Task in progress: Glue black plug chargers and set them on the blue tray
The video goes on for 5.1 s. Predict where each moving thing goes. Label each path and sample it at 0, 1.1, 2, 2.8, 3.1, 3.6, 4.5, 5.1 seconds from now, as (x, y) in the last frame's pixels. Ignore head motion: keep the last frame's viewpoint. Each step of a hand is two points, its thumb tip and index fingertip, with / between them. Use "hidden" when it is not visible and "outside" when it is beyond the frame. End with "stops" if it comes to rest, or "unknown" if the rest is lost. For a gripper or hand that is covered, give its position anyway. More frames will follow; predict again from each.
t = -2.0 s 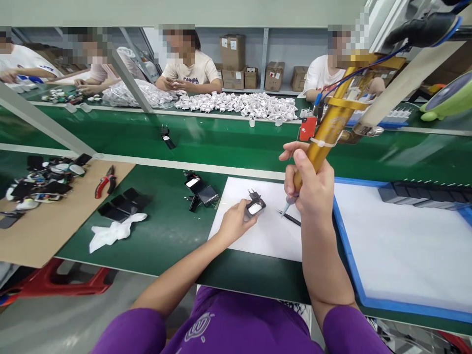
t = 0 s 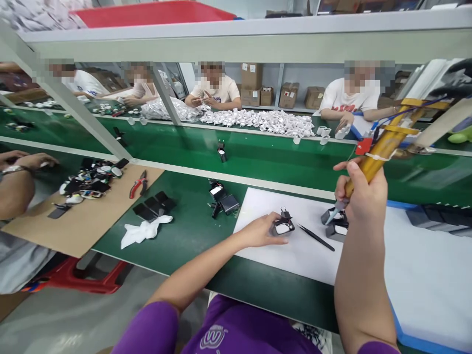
gold glue dispenser: (380, 152) (369, 148) (365, 163) (367, 165) (370, 165) (369, 161) (439, 166) (439, 166)
black plug charger: (222, 152) (254, 223) (266, 246) (291, 246) (306, 245) (284, 239) (286, 235) (276, 238)
left hand: (285, 239)/(282, 219) (254, 240)/(262, 216) (270, 252)/(262, 243) (296, 255)/(288, 240) (309, 252)/(299, 238) (288, 247)/(282, 233) (288, 244)/(286, 213) (276, 246)/(280, 215)
right hand: (349, 162)/(354, 166) (336, 164)/(338, 159) (325, 178)/(316, 171) (326, 179)/(314, 179) (327, 180)/(314, 184) (340, 172)/(323, 173) (403, 205)/(447, 189) (343, 232)/(330, 207)

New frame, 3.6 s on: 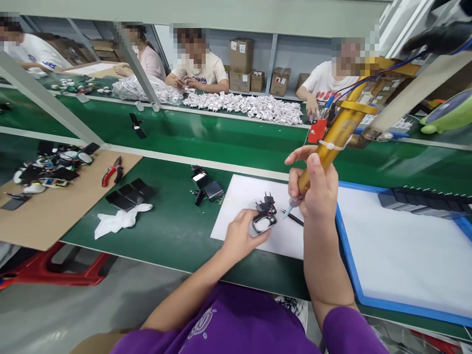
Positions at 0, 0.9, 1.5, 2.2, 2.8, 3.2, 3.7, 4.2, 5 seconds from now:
gold glue dispenser: (336, 138) (403, 148) stops
black plug charger: (267, 206) (267, 206) (258, 208) (234, 212) (242, 199) (242, 199) (246, 208) stops
black plug charger: (263, 223) (270, 220) (257, 225) (233, 229) (243, 213) (249, 208) (258, 210) stops
black plug charger: (310, 199) (310, 199) (311, 198) (298, 203) (262, 220) (263, 216) (271, 210) stops
black plug charger: (315, 212) (315, 212) (314, 210) (308, 214) (274, 228) (276, 225) (284, 215) (284, 208) (282, 209)
black plug charger: (138, 126) (138, 126) (138, 126) (138, 126) (138, 126) (138, 126) (138, 126) (138, 126) (207, 128)
left hand: (268, 231)/(262, 218) (269, 229)/(268, 199) (258, 231)/(261, 201) (243, 237)/(241, 203) (254, 218)/(247, 192) (249, 216)/(243, 187) (257, 234)/(240, 199) (247, 239)/(237, 204) (219, 144)/(202, 126)
right hand: (311, 152)/(298, 155) (371, 187)/(408, 172) (320, 215)/(310, 192) (311, 218)/(298, 201) (279, 228)/(256, 218) (286, 229)/(292, 206) (268, 229)/(290, 205) (278, 220)/(290, 195) (299, 217)/(298, 210)

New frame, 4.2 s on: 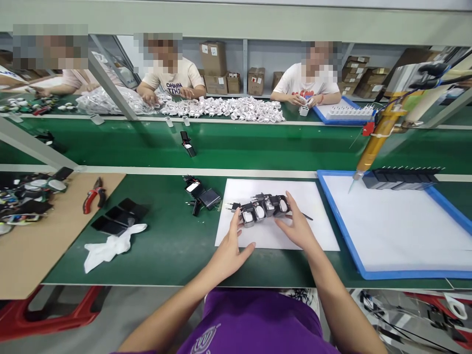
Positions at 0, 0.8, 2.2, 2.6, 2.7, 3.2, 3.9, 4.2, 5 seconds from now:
gold glue dispenser: (376, 141) (376, 141) (376, 141) (376, 141) (376, 141) (376, 141) (376, 141) (373, 140) (334, 153)
black tweezers: (307, 216) (299, 208) (301, 220) stops
black plug charger: (188, 146) (196, 139) (193, 247) (180, 236) (180, 235) (186, 235) (233, 241) (240, 243) (273, 237)
black plug charger: hidden hidden (233, 229) (229, 231) (229, 231) (242, 186) (262, 188) stops
left hand: (252, 241)/(237, 208) (208, 152)/(187, 135) (207, 252)/(190, 219) (193, 240)/(180, 209) (194, 240)/(182, 209) (195, 236)/(190, 211) (237, 246)/(238, 225) (245, 247)/(239, 239) (276, 244)/(269, 230)
right hand: (279, 217)/(286, 192) (298, 211)/(295, 205) (256, 237)/(249, 221) (234, 236)/(222, 223) (235, 235)/(224, 222) (241, 198)/(239, 179) (391, 155)/(416, 141) (357, 151)/(359, 150) (301, 156)/(293, 174)

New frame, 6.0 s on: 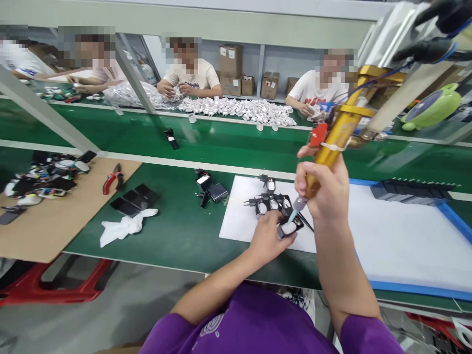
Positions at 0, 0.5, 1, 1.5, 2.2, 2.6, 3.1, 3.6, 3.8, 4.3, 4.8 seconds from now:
gold glue dispenser: (336, 141) (349, 139) (355, 135) (352, 142) (340, 146) (317, 137) (327, 141) (318, 138) (318, 137) (337, 134) (349, 117)
black plug charger: (218, 191) (218, 191) (218, 194) (237, 213) (240, 221) (250, 227) (260, 231) (271, 228) (272, 226) (231, 186) (253, 191)
left hand: (295, 236)/(287, 220) (268, 224)/(262, 208) (220, 201)/(214, 190) (237, 233)/(252, 223) (242, 227)/(236, 218) (254, 232)/(247, 223) (263, 236)/(258, 223) (275, 232)/(267, 221) (278, 231)/(269, 218) (238, 191)/(229, 184) (245, 166)/(237, 164)
right hand: (305, 164)/(312, 152) (324, 160)/(326, 155) (318, 163)/(314, 155) (316, 165)/(313, 157) (312, 166)/(307, 156) (284, 157)/(276, 154) (293, 155)/(284, 163) (288, 154)/(276, 164) (290, 154)/(276, 163) (317, 154)/(298, 152) (314, 151)/(304, 148)

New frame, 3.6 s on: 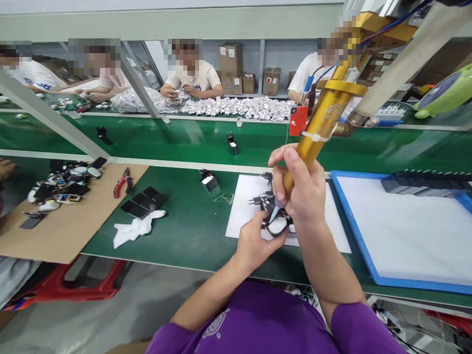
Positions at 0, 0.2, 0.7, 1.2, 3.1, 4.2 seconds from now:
gold glue dispenser: (319, 131) (320, 129) (338, 132) (339, 130) (300, 186) (316, 130)
black plug charger: (277, 225) (277, 224) (235, 185) (257, 187) stops
black plug charger: (232, 145) (232, 145) (232, 145) (232, 145) (229, 234) (263, 229)
left hand: (281, 230)/(272, 219) (284, 229)/(274, 216) (242, 190)/(233, 183) (248, 165)/(241, 163) (247, 237)/(242, 224) (269, 234)/(265, 219)
right hand: (289, 149)/(278, 161) (291, 150)/(278, 159) (320, 148)/(300, 147) (317, 146)/(307, 143) (295, 162)/(286, 155) (284, 151)/(273, 156)

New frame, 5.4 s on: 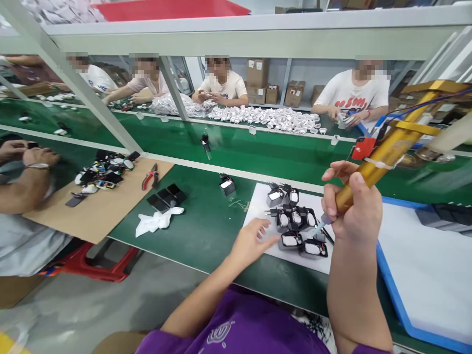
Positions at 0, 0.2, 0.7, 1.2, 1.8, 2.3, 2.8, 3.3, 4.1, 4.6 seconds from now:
gold glue dispenser: (383, 157) (381, 155) (378, 154) (368, 151) (361, 147) (361, 147) (380, 153) (375, 153) (377, 153) (382, 153)
black plug charger: (227, 186) (228, 189) (252, 212) (280, 237) (290, 237) (283, 232) (260, 204) stops
black plug charger: (206, 144) (206, 144) (206, 144) (206, 144) (206, 144) (206, 144) (206, 144) (252, 147) (261, 230) (260, 234)
left hand: (275, 236)/(271, 224) (236, 196)/(224, 182) (257, 218)/(252, 203) (284, 247)/(280, 227) (293, 245)/(287, 227) (286, 239)/(278, 220) (265, 210)/(257, 200) (258, 156)/(249, 147) (254, 250)/(258, 225) (246, 234)/(249, 229)
right hand: (353, 173)/(334, 169) (351, 173)/(334, 168) (343, 170)/(325, 166) (335, 165)/(318, 179) (329, 161)/(306, 166) (344, 164)/(315, 160) (359, 167)/(336, 165) (347, 168)/(332, 162) (349, 165)/(338, 162) (348, 169)/(336, 165)

